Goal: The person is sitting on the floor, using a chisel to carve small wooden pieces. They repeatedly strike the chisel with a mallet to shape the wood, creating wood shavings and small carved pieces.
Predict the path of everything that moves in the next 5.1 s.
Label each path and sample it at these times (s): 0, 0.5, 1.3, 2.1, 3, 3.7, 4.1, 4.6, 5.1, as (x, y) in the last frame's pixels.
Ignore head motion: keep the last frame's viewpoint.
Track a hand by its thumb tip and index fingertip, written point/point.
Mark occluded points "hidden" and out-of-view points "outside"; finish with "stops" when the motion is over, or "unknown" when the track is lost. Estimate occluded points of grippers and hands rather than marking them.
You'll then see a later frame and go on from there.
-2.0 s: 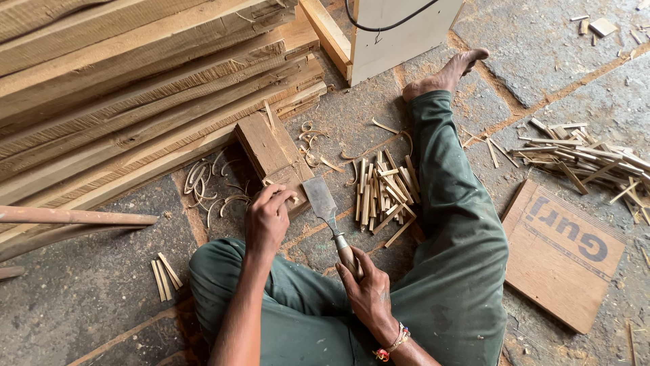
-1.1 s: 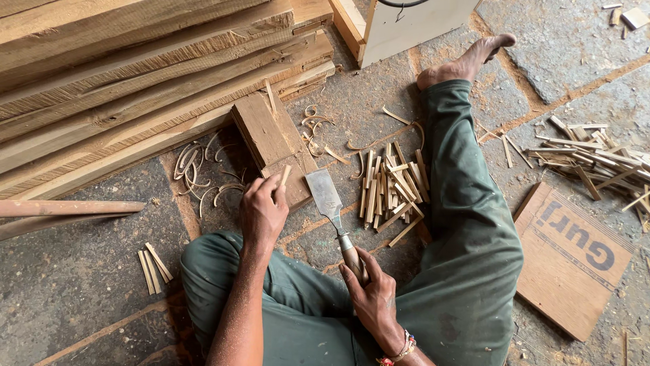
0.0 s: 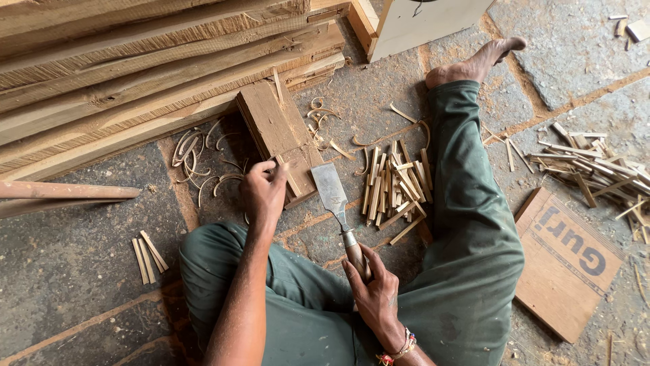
wide chisel with wooden handle: (345, 227) (346, 225) (343, 229) (344, 230) (345, 230) (346, 231) (345, 231) (345, 231) (357, 236)
small thin wooden strip: (289, 177) (289, 174) (284, 177) (291, 178) (297, 171) (303, 178) (298, 176) (293, 173) (292, 173)
left hand: (283, 173)/(273, 171) (296, 202)/(278, 171) (286, 195)/(266, 180) (292, 176)/(285, 172) (294, 179)/(291, 168) (290, 177)/(302, 172) (309, 195)/(301, 177) (304, 194)/(297, 175) (372, 231)/(360, 209)
right hand: (346, 264)/(357, 244) (347, 262)/(361, 244) (346, 266)/(358, 246) (346, 267)/(357, 248) (346, 267)/(358, 247) (346, 267)/(357, 248) (345, 267)/(357, 248) (345, 266)/(357, 247) (361, 273)/(369, 246)

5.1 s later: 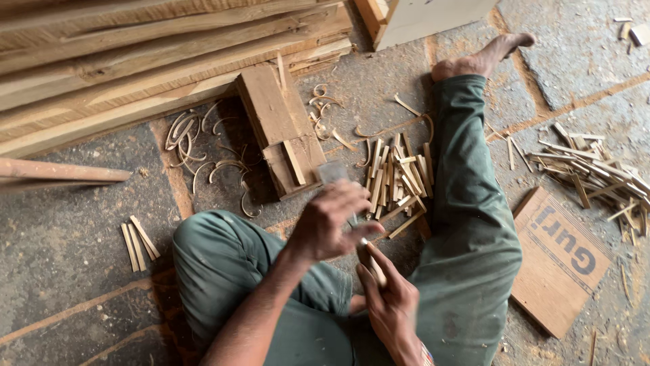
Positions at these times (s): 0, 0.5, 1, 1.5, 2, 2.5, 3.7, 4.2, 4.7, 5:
wide chisel with wooden handle: (357, 230) (346, 245) (346, 244) (343, 245) (339, 245) (323, 198) (346, 242) (340, 239) (325, 197) (355, 198)
left hand: (375, 225)/(363, 203) (375, 237)/(351, 234) (375, 233)/(350, 233) (374, 233)/(349, 234) (367, 232)/(362, 212) (351, 186)/(351, 151) (372, 233)/(352, 230) (368, 220)/(368, 185) (348, 177)/(353, 142) (305, 172)/(304, 171)
right hand: (360, 267)/(370, 240) (363, 289)/(363, 264) (362, 289)/(362, 263) (361, 290)/(361, 264) (356, 290)/(356, 267) (339, 248)/(338, 232) (367, 289)/(366, 265) (355, 285)/(356, 274) (338, 234)/(338, 223) (366, 234)/(366, 219)

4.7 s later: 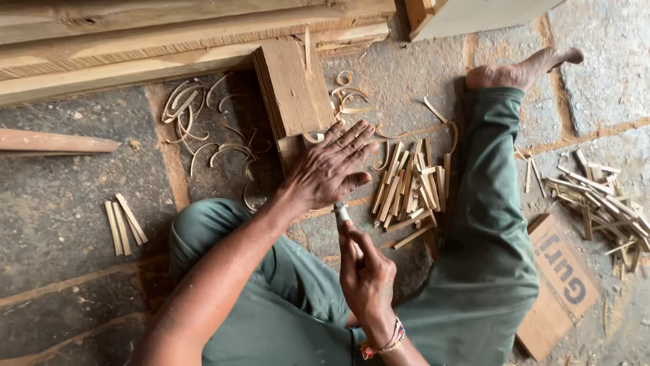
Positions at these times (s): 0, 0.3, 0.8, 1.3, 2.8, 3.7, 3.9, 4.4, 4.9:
wide chisel with wooden handle: (337, 197) (369, 203) (354, 206) (364, 224) (345, 232) (375, 247) (363, 252) (358, 251) (349, 239)
left hand: (367, 180)/(374, 140) (321, 169)/(320, 166) (305, 155)/(301, 166) (331, 161)/(328, 162) (378, 218)/(380, 172) (397, 254)/(393, 215) (394, 253)/(370, 234) (389, 245)/(366, 234) (380, 230)/(381, 191)
right hand: (347, 239)/(348, 227) (376, 243)/(377, 225) (362, 246)/(366, 229) (374, 268)/(378, 250) (356, 277)/(357, 267) (392, 296)/(397, 274) (381, 307)/(385, 283) (376, 304)/(379, 280) (365, 293)/(367, 281)

